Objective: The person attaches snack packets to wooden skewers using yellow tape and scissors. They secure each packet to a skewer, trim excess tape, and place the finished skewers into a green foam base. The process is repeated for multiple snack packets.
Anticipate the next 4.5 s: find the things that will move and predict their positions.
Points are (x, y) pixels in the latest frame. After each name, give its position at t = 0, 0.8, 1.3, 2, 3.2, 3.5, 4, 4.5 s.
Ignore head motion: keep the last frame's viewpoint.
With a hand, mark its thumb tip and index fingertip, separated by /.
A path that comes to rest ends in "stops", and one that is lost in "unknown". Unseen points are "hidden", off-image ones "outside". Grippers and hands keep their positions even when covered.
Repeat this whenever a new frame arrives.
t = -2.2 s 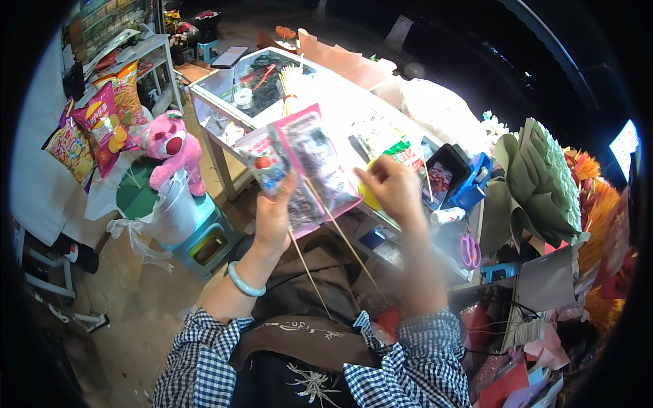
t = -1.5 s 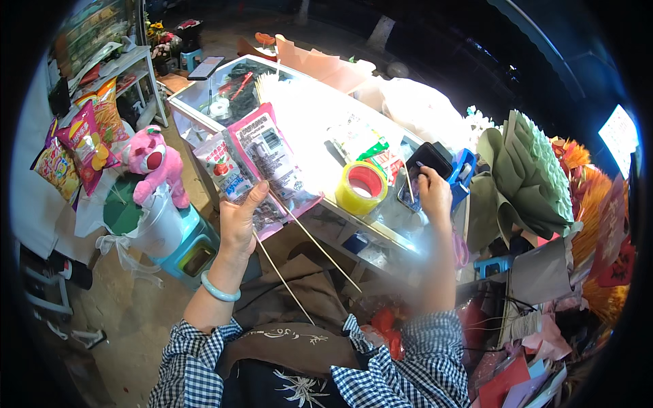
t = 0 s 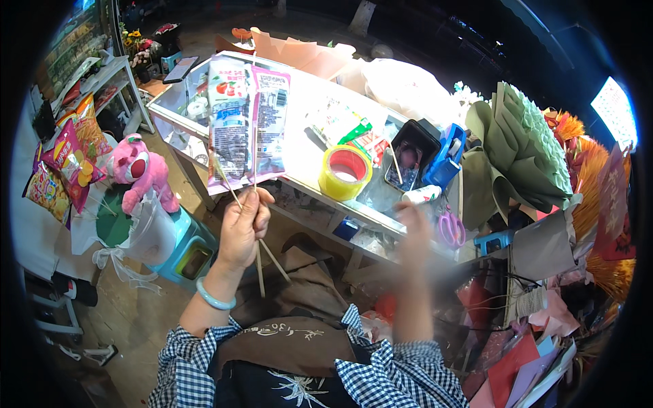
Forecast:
pink snack packet on wooden skewers: (248, 128) (274, 143) (295, 147) (324, 153) (287, 137) (297, 140) (278, 160) (286, 153)
left hand: (252, 191)/(269, 200) (237, 209)/(257, 215) (248, 198)/(253, 178) (275, 208)/(277, 183) (240, 190)/(264, 183) (245, 194)/(272, 191) (244, 197)/(265, 190) (299, 216)/(249, 174)
right hand: (401, 214)/(402, 206) (461, 148)/(464, 143) (450, 181)/(447, 182) (280, 190)/(294, 182) (281, 193)/(309, 177) (305, 196)/(308, 167) (298, 214)/(299, 187) (293, 211)/(300, 188)

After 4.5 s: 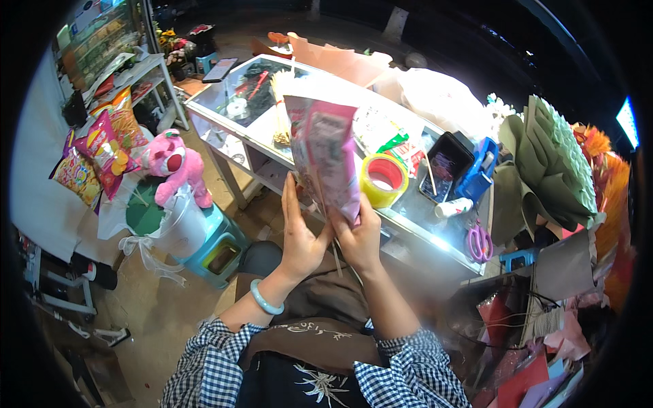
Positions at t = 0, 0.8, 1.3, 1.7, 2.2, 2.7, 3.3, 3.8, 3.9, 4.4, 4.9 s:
pink snack packet on wooden skewers: (326, 158) (281, 160) (336, 133) (326, 159) (288, 129) (294, 137) (332, 122) (180, 183) (188, 184) (251, 167) (283, 153)
purple-handled scissors: (479, 240) (479, 240) (479, 240) (479, 240) (479, 240) (479, 240) (477, 236) (391, 309) (354, 308) (352, 301) hidden
left hand: (335, 220)/(289, 176) (300, 199)/(315, 181) (332, 225)/(340, 214) (324, 241)/(323, 239) (315, 233)/(316, 234) (320, 254)/(325, 256) (342, 248)/(343, 248) (316, 212)/(319, 210) (321, 217)/(323, 214) (335, 250)/(336, 252) (329, 262)/(330, 261)
right hand: (330, 214)/(338, 193) (313, 256)/(304, 257) (327, 239)/(318, 248) (301, 262)/(300, 261) (305, 270)/(298, 281) (320, 280)/(316, 306) (478, 250)/(488, 238) (374, 317)/(382, 289) (338, 317)/(338, 287) (337, 304)/(331, 292) (432, 289)/(448, 268)

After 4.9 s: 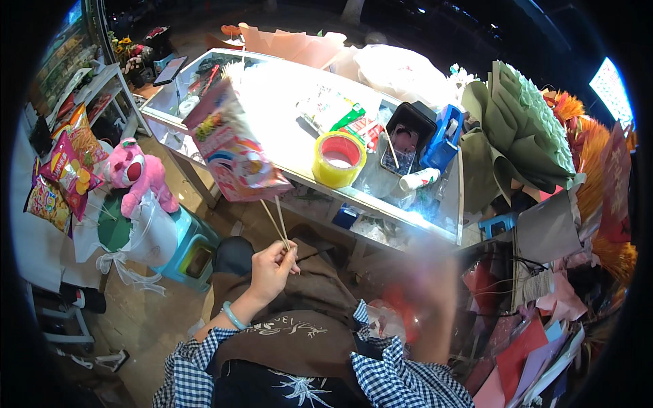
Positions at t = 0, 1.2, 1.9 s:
pink snack packet on wooden skewers: (235, 145) (316, 168) (254, 191)
left hand: (296, 250)/(297, 249) (322, 265)/(284, 209) (264, 219)/(267, 205)
right hand: (407, 265)/(422, 242) (329, 226)/(338, 202) (465, 144)/(467, 147)

